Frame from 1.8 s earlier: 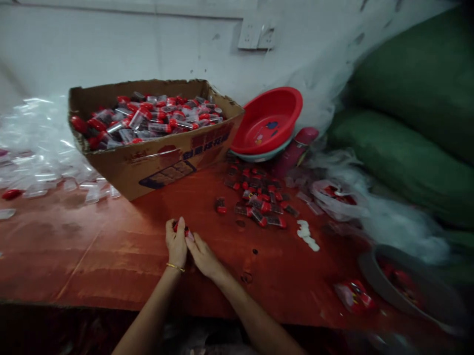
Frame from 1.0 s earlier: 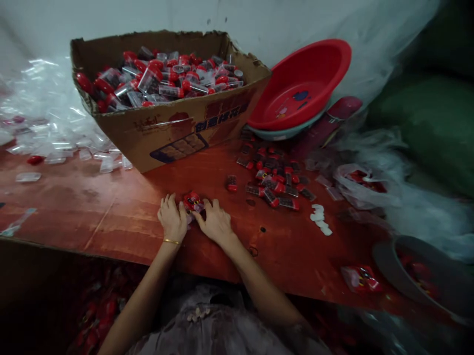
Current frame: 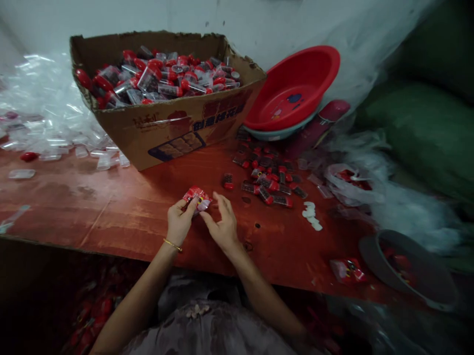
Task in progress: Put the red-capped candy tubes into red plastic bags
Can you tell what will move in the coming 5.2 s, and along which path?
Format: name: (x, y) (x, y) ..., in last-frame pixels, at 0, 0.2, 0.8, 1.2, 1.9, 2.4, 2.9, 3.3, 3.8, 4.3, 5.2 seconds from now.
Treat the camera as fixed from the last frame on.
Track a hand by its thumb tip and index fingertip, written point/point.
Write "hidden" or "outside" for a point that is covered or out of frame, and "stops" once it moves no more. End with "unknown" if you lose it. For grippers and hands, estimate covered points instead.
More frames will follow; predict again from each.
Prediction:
red plastic bag: (199, 199) (204, 205) (200, 201) (200, 202) (209, 213) (217, 219) (213, 208) (213, 209) (207, 210) (202, 211) (209, 208)
red-capped candy tube: (228, 181) (228, 181) (228, 181) (227, 195) (236, 227) (233, 229) (226, 220) (228, 221) (223, 220) (219, 222) (216, 215)
left hand: (198, 200)/(200, 201) (209, 208)/(209, 208) (203, 202)/(199, 203) (199, 199)/(199, 207) (211, 206)/(210, 216) (218, 214)/(219, 215) (223, 218)/(220, 215) (223, 216)/(222, 218) (223, 218)/(223, 215) (218, 215)/(218, 213) (220, 218)/(224, 220)
right hand: (206, 209)/(206, 197) (214, 210)/(208, 214) (221, 198)/(212, 196) (228, 197)/(225, 188) (240, 228)/(232, 216) (233, 234)/(227, 224) (225, 225)/(228, 218) (226, 227)/(231, 223) (222, 225)/(226, 223) (219, 226)/(222, 223) (221, 224)/(217, 226)

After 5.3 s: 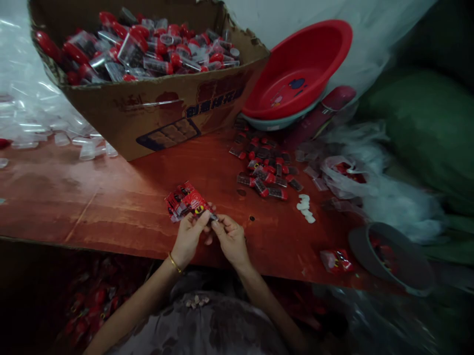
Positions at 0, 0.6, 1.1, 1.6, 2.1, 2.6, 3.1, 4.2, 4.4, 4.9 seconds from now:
red plastic bag: hidden hidden hidden (189, 198) (204, 188) (199, 191) (199, 202) (205, 204) (205, 202) (201, 202)
red-capped candy tube: hidden hidden (233, 199) (237, 196) (237, 196) (235, 198) (232, 201) (222, 224) (221, 221) (213, 216)
right hand: (211, 220)/(209, 222) (255, 190)/(255, 181) (236, 197)/(238, 191) (222, 204)/(219, 199) (211, 193)/(205, 202) (225, 199)/(231, 193) (230, 206)/(235, 201) (230, 223)/(226, 233) (229, 221)/(223, 229) (220, 217)/(214, 224)

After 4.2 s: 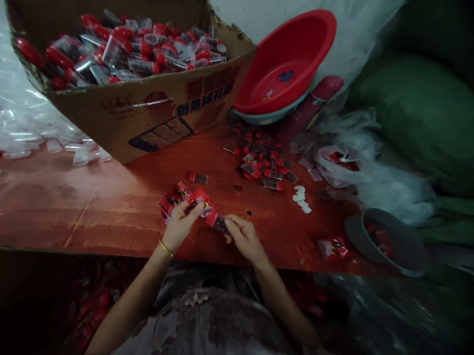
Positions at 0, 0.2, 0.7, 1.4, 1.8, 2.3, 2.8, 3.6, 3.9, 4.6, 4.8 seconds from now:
red plastic bag: (201, 202) (201, 200) (196, 200) (195, 194) (184, 197) (96, 225) hidden hidden hidden hidden hidden
red-capped candy tube: (218, 221) (216, 218) (208, 213) (202, 208) (191, 202) (102, 226) hidden hidden hidden hidden hidden
red plastic bag: hidden hidden hidden hidden hidden hidden hidden (182, 195) (194, 194) (189, 206) (190, 207)
red-capped candy tube: (197, 177) (197, 177) (197, 177) (197, 177) (197, 177) (195, 181) (213, 207) (211, 208) (211, 208) (221, 206) (217, 207)
left hand: (207, 206)/(206, 203) (212, 211)/(208, 206) (207, 209)/(208, 209) (203, 207)/(207, 209) (197, 208)/(198, 213) (109, 227)/(122, 224) (67, 252)/(78, 244) (182, 193)/(185, 193) (194, 199)/(188, 184) (189, 202)/(182, 209) (189, 201)/(187, 206)
right hand: (226, 219)/(223, 230) (225, 217)/(219, 225) (216, 214)/(211, 221) (210, 213)/(206, 222) (200, 211)/(198, 215) (187, 188)/(188, 183) (212, 196)/(205, 191) (199, 204)/(196, 200) (199, 198)/(195, 207) (228, 208)/(215, 195) (223, 208)/(216, 203)

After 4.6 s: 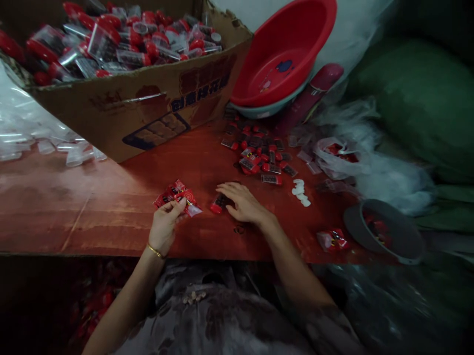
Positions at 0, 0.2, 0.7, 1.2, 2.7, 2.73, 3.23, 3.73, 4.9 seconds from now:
red plastic bag: (187, 204) (188, 205) (195, 205) (193, 204) (183, 200) (184, 200) (195, 198) (184, 197) (183, 209)
red-capped candy tube: (220, 202) (216, 203) (213, 225) (208, 218) (197, 214) (198, 214) (205, 209) (194, 207) (190, 215)
left hand: (186, 200)/(180, 207) (186, 199)/(185, 204) (194, 204)/(190, 209) (203, 212)/(195, 205) (195, 204)/(198, 204) (197, 204)/(200, 204) (201, 206)/(207, 205) (195, 200)/(196, 201) (197, 211)/(200, 212)
right hand: (227, 204)/(214, 192) (222, 204)/(215, 200) (216, 229)/(218, 236) (208, 222)/(210, 233) (199, 220)/(195, 220) (200, 220)/(195, 221) (207, 214)/(201, 218) (200, 217)/(198, 216) (187, 225)/(198, 231)

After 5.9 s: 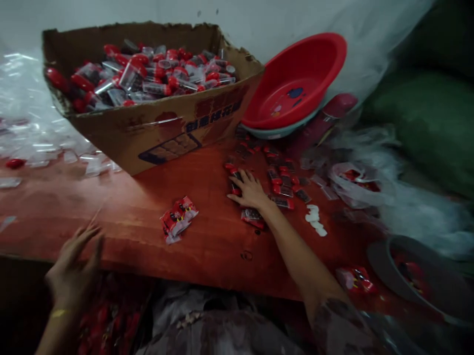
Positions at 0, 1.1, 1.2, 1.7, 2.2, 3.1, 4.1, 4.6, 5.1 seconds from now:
red plastic bag: hidden (194, 209) (195, 215) (211, 222) (220, 227) (219, 232) stops
red-capped candy tube: hidden hidden hidden (254, 225) (262, 231) (241, 253) (238, 256) stops
right hand: (228, 195)/(230, 178) (203, 211)/(199, 218) (206, 215)/(204, 224) (244, 223)/(251, 215) (255, 232)/(264, 227) (242, 258)/(236, 254) (240, 257)/(234, 258) stops

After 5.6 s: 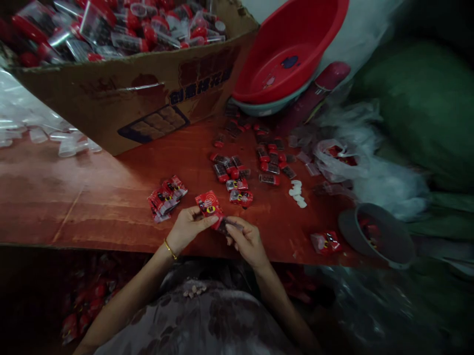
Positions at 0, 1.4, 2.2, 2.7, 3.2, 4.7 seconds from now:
red plastic bag: (209, 206) (203, 199) (191, 205) hidden hidden hidden
red-capped candy tube: (223, 223) (215, 215) (199, 213) hidden hidden hidden
left hand: (220, 218)/(217, 214) (217, 207)/(221, 206) (204, 202)/(209, 203) unknown
right hand: (227, 225)/(220, 226) (214, 221)/(209, 218) (209, 218)/(202, 218) (205, 209)/(206, 207) (216, 203)/(213, 193) (206, 197)/(205, 188)

